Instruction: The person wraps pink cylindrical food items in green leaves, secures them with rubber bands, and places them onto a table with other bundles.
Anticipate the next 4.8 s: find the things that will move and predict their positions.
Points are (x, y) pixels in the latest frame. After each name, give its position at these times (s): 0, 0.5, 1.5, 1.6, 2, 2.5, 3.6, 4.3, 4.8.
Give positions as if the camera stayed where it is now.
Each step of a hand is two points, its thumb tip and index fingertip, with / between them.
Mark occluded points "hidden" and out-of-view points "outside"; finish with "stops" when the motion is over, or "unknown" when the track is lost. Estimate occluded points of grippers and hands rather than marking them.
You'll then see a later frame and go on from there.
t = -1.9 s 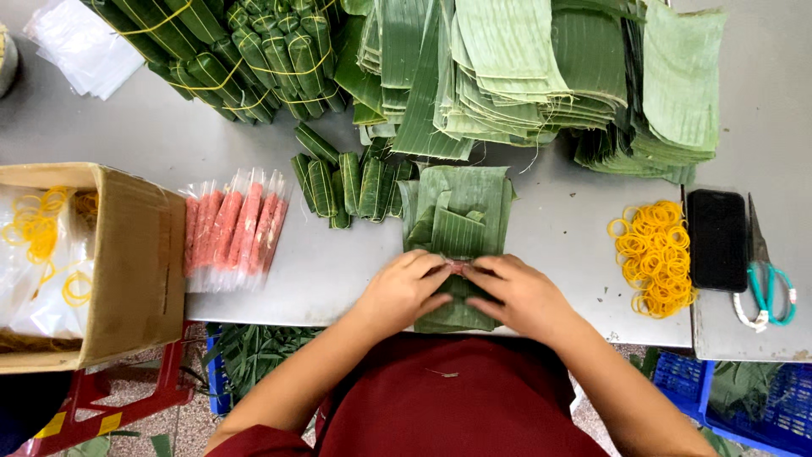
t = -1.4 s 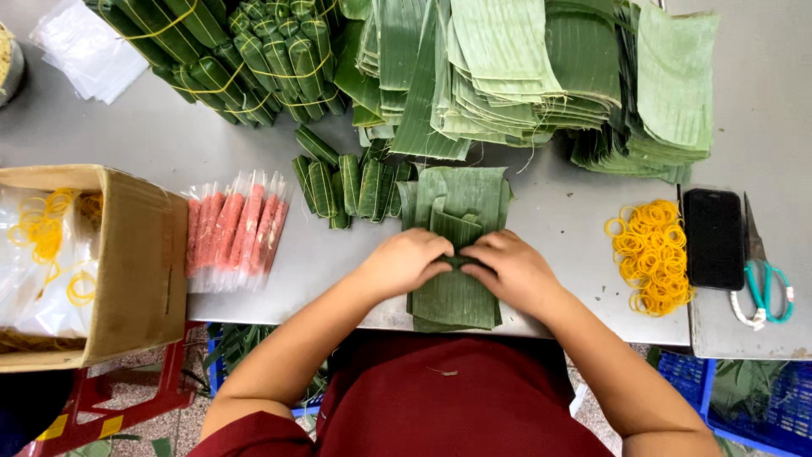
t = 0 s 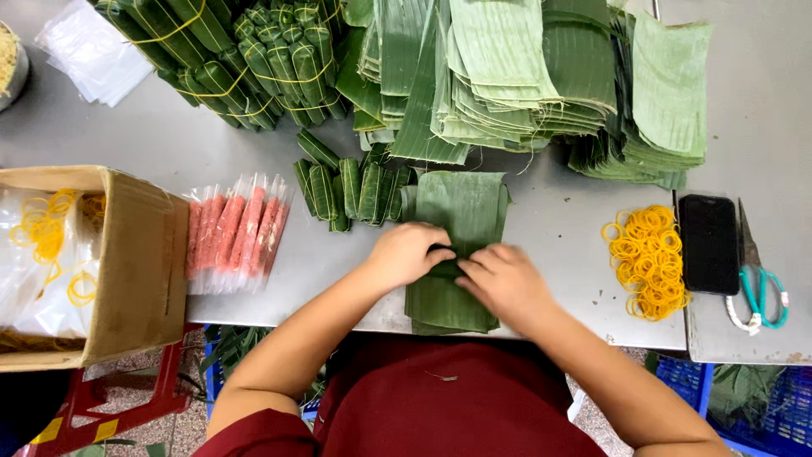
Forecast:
black smartphone: (709, 244) (709, 244) (709, 244) (709, 244) (709, 244) (700, 243) (590, 218) (595, 222) (595, 222)
banana leaf wrap: (455, 244) (452, 237) (449, 210) (448, 202) (461, 251) (441, 260) (433, 256) (449, 283) (450, 293)
left hand: (450, 256)/(441, 247) (446, 252)/(443, 239) (440, 231)/(435, 196) (438, 225)/(435, 194) (471, 275)/(476, 244) (443, 273)/(448, 248) (434, 260)/(441, 234) (450, 282)/(456, 230) (461, 319)/(457, 233)
right hand: (465, 279)/(464, 257) (462, 256)/(460, 240) (458, 232)/(456, 202) (452, 225)/(454, 195) (482, 254)/(474, 223) (674, 239)/(725, 227) (559, 212)/(607, 176) (451, 319)/(451, 260) (449, 314)/(437, 258)

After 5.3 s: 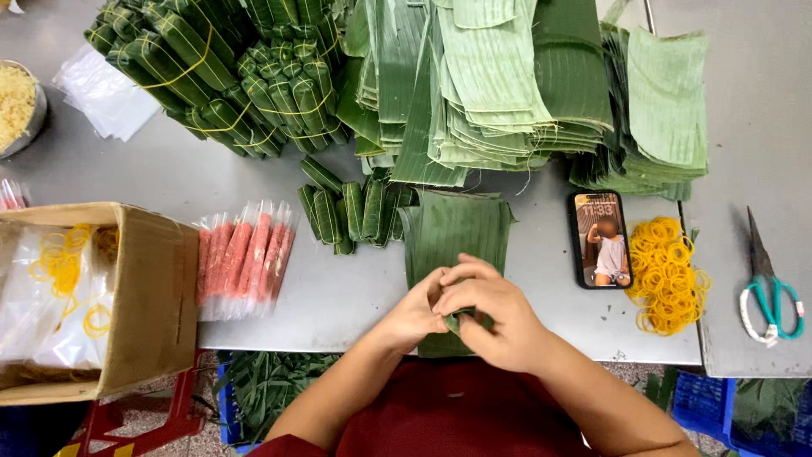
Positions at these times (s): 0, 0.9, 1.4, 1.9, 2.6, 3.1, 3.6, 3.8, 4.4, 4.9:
banana leaf wrap: (462, 317) (485, 317) (508, 312) (475, 304) (452, 285) (415, 271) (446, 291) (447, 276) (412, 313) (332, 204)
yellow rubber band: hidden hidden hidden (669, 249) (464, 287) (424, 303) (448, 291) (446, 276) (408, 311) hidden
left hand: (446, 325)/(468, 283) (457, 343)/(477, 282) (506, 345)/(497, 269) (474, 352)/(463, 260) (456, 331)/(442, 245) (407, 282)/(428, 243) (463, 328)/(425, 246) (462, 317)/(436, 233) (408, 363)/(420, 261) (364, 269)/(354, 218)
right hand: (460, 322)/(445, 315) (488, 299)/(475, 296) (528, 283)/(515, 272) (658, 238)/(660, 237) (484, 309)/(480, 315) (436, 350)/(437, 330) (476, 300)/(453, 261) (469, 312)/(452, 283) (446, 265)/(434, 280) (443, 23)/(474, 16)

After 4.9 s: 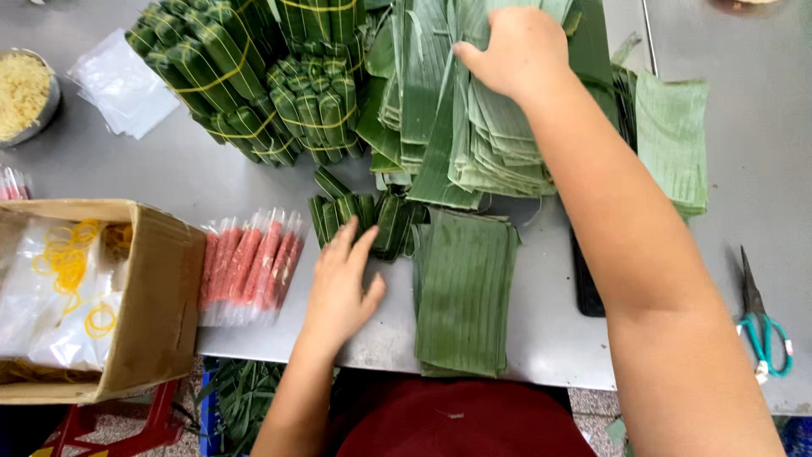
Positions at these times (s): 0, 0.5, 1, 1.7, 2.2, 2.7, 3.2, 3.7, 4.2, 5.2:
banana leaf wrap: (507, 25) (423, 108) (450, 298) (452, 270) (176, 265) (449, 310) (503, 302) (461, 319) (454, 308) (179, 270)
left hand: (377, 280)/(370, 228) (353, 245)/(366, 181) (430, 300)/(452, 288) (436, 297)/(445, 283) (206, 289)/(218, 231) (447, 383)/(472, 359) (453, 350)/(466, 351) (448, 287)/(473, 287) (463, 303)/(465, 298) (149, 272)/(140, 242)
right hand: (469, 45)/(499, 40) (479, 222)/(484, 223) (480, 293)/(467, 264) (499, 312)/(480, 293) (414, 381)/(411, 346) (461, 302)/(439, 274) (505, 302)/(513, 211) (472, 392)/(438, 374) (487, 288)/(485, 279) (454, 336)/(441, 336)

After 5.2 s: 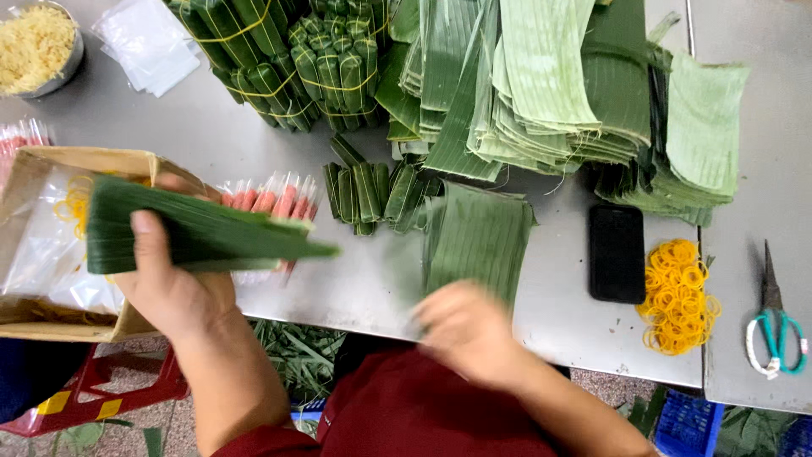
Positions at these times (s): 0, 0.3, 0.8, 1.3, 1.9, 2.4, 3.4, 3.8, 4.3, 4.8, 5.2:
banana leaf wrap: (197, 231) (388, 346) (475, 259) (473, 262) (474, 262) (474, 264) (477, 268) (472, 282) (469, 285) (471, 266) (475, 262)
pink sausage in plastic: hidden hidden hidden (274, 210) (459, 287) (467, 289) hidden hidden hidden hidden hidden
left hand: (168, 229)/(161, 200) (416, 328)/(419, 312) (356, 260)/(349, 244) (300, 225)/(280, 208) (425, 271)/(438, 290) (452, 298)/(446, 283) (462, 307)/(471, 289) (449, 351)/(450, 327) (452, 343)/(460, 318) (465, 271)/(461, 257) (467, 276)/(464, 264)
right hand: (463, 318)/(450, 317) (406, 330)/(422, 306) (504, 279)/(499, 265) (446, 319)/(446, 288) (498, 299)/(496, 319) (479, 306)/(486, 290) (489, 291)/(483, 270) (483, 341)/(477, 289) (488, 338)/(477, 286) (479, 296)/(480, 271) (481, 284)/(481, 265)

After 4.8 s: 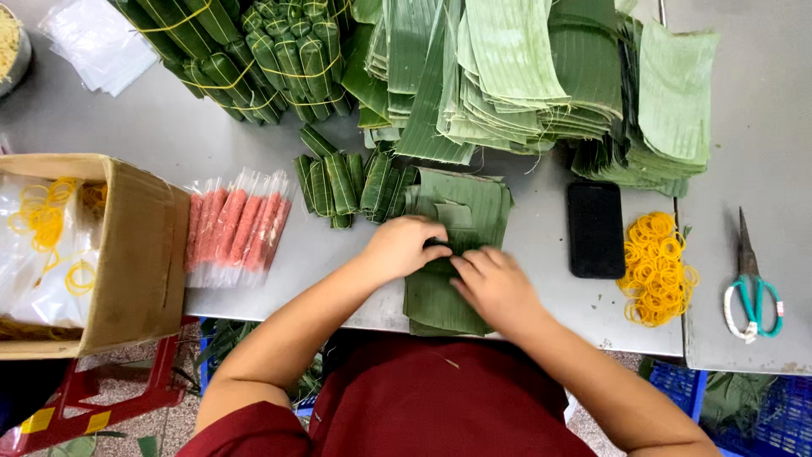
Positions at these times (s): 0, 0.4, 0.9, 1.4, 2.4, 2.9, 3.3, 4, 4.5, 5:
banana leaf wrap: (452, 246) (455, 242) (454, 221) (452, 215) (455, 273) (458, 272) (475, 295) (479, 299) (500, 302) (471, 288)
left hand: (446, 252)/(442, 239) (448, 257)/(445, 246) (445, 239)/(442, 226) (442, 237)/(442, 217) (457, 284)/(470, 264) (464, 311)/(466, 237) (460, 303)/(485, 276) (458, 335)/(491, 267) (498, 338)/(506, 259) (473, 335)/(468, 242)
right hand: (461, 276)/(460, 251) (462, 264)/(461, 245) (459, 238)/(462, 223) (465, 242)/(458, 218) (465, 324)/(458, 268) (464, 304)/(461, 255) (462, 303)/(461, 289) (496, 281)/(483, 270) (539, 269)/(518, 261) (676, 256)/(679, 261)

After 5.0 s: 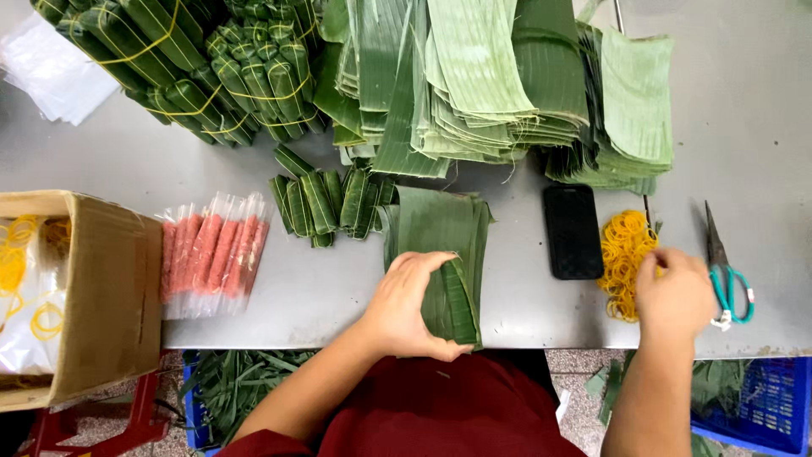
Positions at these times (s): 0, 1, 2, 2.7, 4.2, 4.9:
banana leaf wrap: (457, 302) (427, 270) (437, 295) (336, 194) stops
yellow rubber band: (656, 264) (422, 269) (430, 297) hidden hidden hidden
banana leaf piece: hidden (476, 45) (476, 45) (481, 32) (433, 324) (433, 255)
left hand: (462, 348)/(452, 256) (426, 306)/(432, 236) (448, 349)/(444, 245) (345, 244)/(340, 194) (439, 328)/(428, 325) (288, 250)/(276, 243)
right hand: (650, 256)/(654, 261) (430, 320)/(439, 314) (455, 295)/(432, 265) (473, 107)/(489, 83) (454, 286)/(461, 285) (420, 323)/(414, 289)

